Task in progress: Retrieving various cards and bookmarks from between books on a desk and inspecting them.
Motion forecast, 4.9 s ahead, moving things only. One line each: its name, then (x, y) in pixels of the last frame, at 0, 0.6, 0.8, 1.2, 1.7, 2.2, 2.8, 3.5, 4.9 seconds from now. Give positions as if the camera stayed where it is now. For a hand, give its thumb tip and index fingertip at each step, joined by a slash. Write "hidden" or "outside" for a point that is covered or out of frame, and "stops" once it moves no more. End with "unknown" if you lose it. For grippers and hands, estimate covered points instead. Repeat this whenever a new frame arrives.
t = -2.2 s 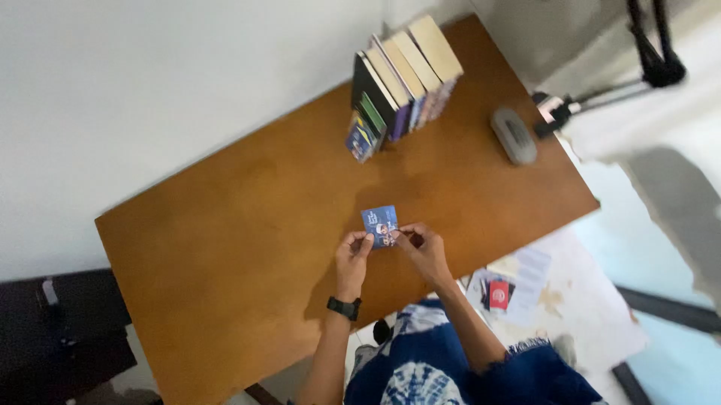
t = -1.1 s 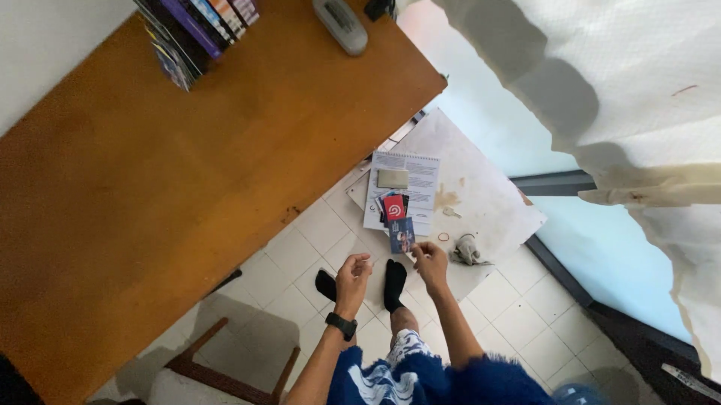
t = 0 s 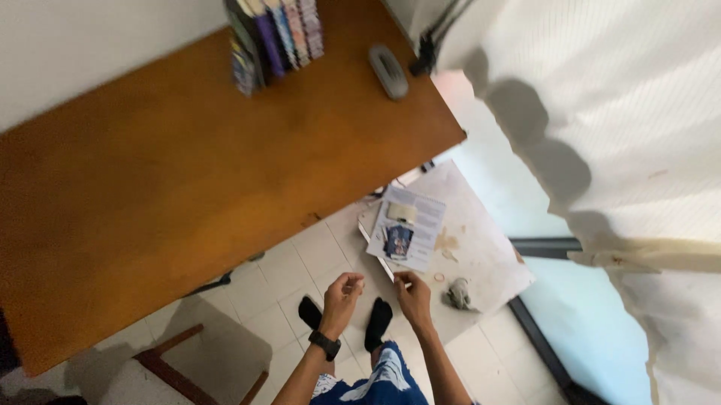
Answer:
blue illustrated card: (241, 77) (241, 77) (241, 77) (241, 77) (241, 77) (255, 91) (266, 108) (249, 179) (396, 238)
left hand: (361, 283)/(363, 280) (253, 317)/(260, 309) (228, 305)/(238, 299) (221, 225)/(229, 217) (237, 93)/(245, 99) (242, 93)/(251, 99) (257, 118)/(257, 116) (235, 194)/(246, 200) (369, 274)/(370, 271)
right hand: (398, 280)/(396, 275) (310, 308)/(309, 298) (273, 304)/(276, 295) (269, 231)/(276, 223) (276, 135)/(284, 137) (268, 112)/(271, 111) (270, 112)/(278, 118) (265, 199)/(267, 203) (404, 251)/(402, 255)

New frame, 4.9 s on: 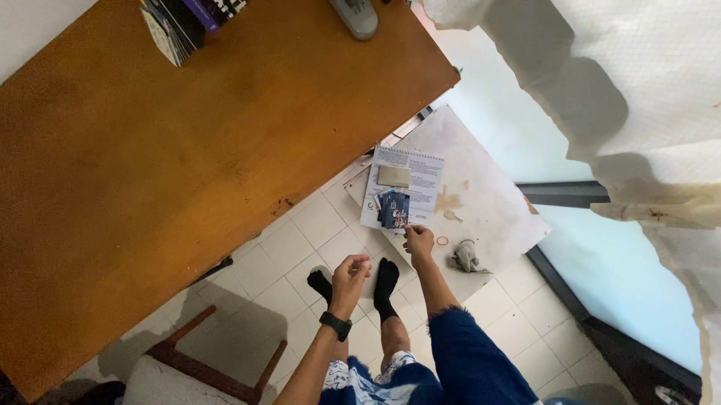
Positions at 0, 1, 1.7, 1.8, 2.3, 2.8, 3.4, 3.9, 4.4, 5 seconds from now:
blue illustrated card: (395, 210) (403, 231) stops
white patterned card: (160, 39) (160, 39) (160, 39) (160, 39) (160, 39) (183, 54) (202, 77) (185, 119) (162, 220) (308, 282)
left hand: (366, 264)/(367, 259) (277, 339)/(282, 326) (169, 265)/(189, 253) (171, 236)/(191, 226) (176, 86)/(191, 89) (178, 64)/(198, 70) (185, 82)/(192, 81) (187, 141)/(195, 147) (149, 240)/(166, 241) (296, 298)/(299, 292)
right hand: (406, 224)/(405, 229) (321, 326)/(320, 316) (218, 267)/(226, 257) (220, 240)/(227, 230) (232, 126)/(234, 122) (214, 82)/(219, 77) (224, 94)/(235, 96) (200, 119)/(209, 127) (203, 247)/(212, 246) (328, 303)/(329, 304)

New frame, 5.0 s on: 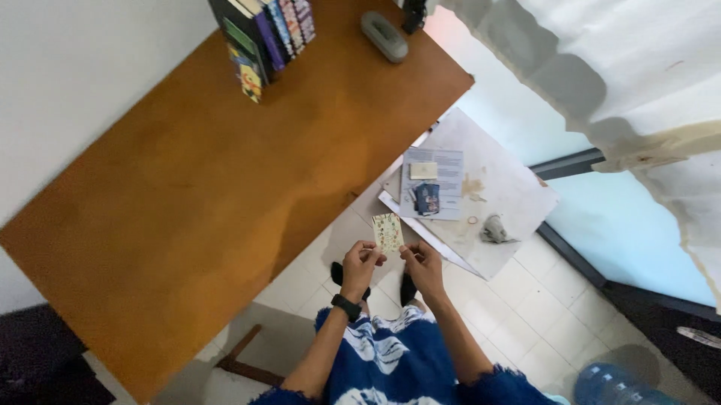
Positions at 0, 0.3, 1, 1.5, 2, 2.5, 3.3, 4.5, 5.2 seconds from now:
white patterned card: (388, 233) (428, 223) (422, 197) (434, 209) stops
yellow cartoon envelope: (250, 84) (250, 84) (250, 84) (250, 84) (250, 84) (250, 84) (275, 84) (267, 139) (379, 231)
left hand: (378, 249)/(377, 247) (402, 252)/(401, 249) (406, 235)/(406, 233) (397, 244)/(399, 242) (307, 251)/(312, 248) (282, 172)/(288, 169) (274, 91)/(268, 105) (268, 153)/(276, 158) (373, 237)/(375, 241)
right hand: (403, 248)/(402, 251) (437, 234)/(436, 238) (430, 205)/(430, 210) (427, 224)/(426, 223) (337, 237)/(338, 232) (319, 174)/(321, 170) (292, 108)/(303, 111) (289, 150)/(293, 156) (394, 250)/(395, 256)

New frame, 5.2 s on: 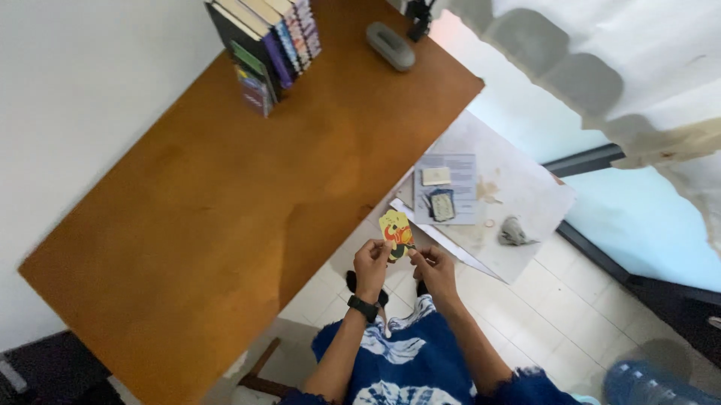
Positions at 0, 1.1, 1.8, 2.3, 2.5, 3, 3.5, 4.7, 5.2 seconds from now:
yellow cartoon envelope: (395, 235) (437, 200) (451, 216) stops
purple odoo card: (257, 99) (257, 99) (257, 99) (257, 99) (257, 99) (257, 99) (291, 106) (322, 202) (419, 243)
left hand: (389, 242)/(390, 245) (430, 255)/(430, 252) (393, 265)/(396, 261) (310, 238)/(315, 233) (297, 201)/(301, 194) (282, 108)/(278, 116) (284, 106)/(284, 111) (309, 215)/(308, 211) (404, 251)/(400, 246)
right hand: (411, 253)/(412, 260) (448, 211)/(446, 216) (418, 250)/(415, 247) (343, 227)/(346, 222) (334, 199)/(335, 194) (313, 125)/(312, 125) (306, 119)/(311, 119) (342, 217)/(341, 219) (435, 261)/(432, 262)

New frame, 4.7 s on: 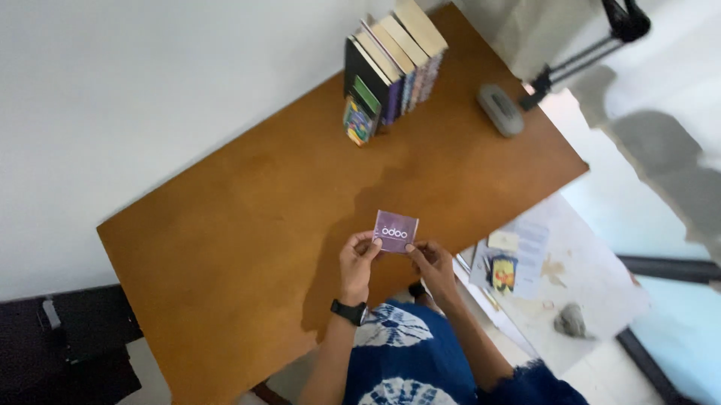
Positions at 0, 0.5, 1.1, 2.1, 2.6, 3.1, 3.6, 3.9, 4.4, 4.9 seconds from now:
purple odoo card: (395, 232) (481, 294) (501, 261) (512, 265) stops
blue multicolored cartoon envelope: (358, 126) (358, 126) (358, 126) (358, 126) (358, 126) (358, 126) (380, 119) (387, 130) (388, 159) (393, 230)
left hand: (378, 240)/(376, 234) (459, 297)/(454, 290) (488, 299)/(486, 293) (471, 302)/(468, 298) (383, 284)/(384, 276) (380, 177)/(374, 173) (379, 131)/(369, 131) (379, 138)/(373, 136) (377, 170)/(380, 171) (382, 243)/(384, 246)
right hand: (410, 250)/(407, 251) (490, 316)/(486, 316) (505, 271)/(504, 274) (490, 291)/(487, 284) (417, 273)/(414, 267) (405, 181)/(406, 179) (391, 143)/(395, 141) (392, 148)/(400, 153) (393, 170)/(398, 169) (406, 249)/(405, 254)

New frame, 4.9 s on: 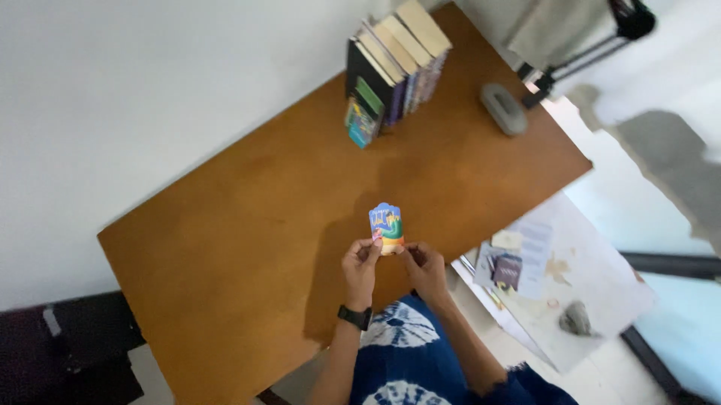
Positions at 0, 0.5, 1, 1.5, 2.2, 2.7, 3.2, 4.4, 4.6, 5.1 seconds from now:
blue multicolored cartoon envelope: (386, 228) (479, 289) (507, 265) (497, 251) (511, 268) stops
turquoise floral envelope: (360, 128) (360, 128) (360, 128) (360, 128) (360, 128) (360, 128) (360, 128) (381, 144) (387, 176) (401, 256)
left hand: (377, 242)/(379, 245) (460, 300)/(459, 301) (490, 298)/(489, 297) (487, 300)/(486, 298) (454, 315)/(455, 311) (376, 272)/(380, 268) (375, 169)/(371, 165) (369, 153)/(361, 150) (374, 188)/(377, 191) (387, 267)/(392, 271)
right hand: (400, 248)/(400, 252) (492, 306)/(486, 309) (513, 277)/(509, 281) (506, 266)/(501, 267) (483, 297)/(479, 289) (406, 261)/(407, 255) (401, 180)/(400, 175) (389, 155)/(392, 154) (396, 180)/(399, 183) (414, 277)/(414, 279)

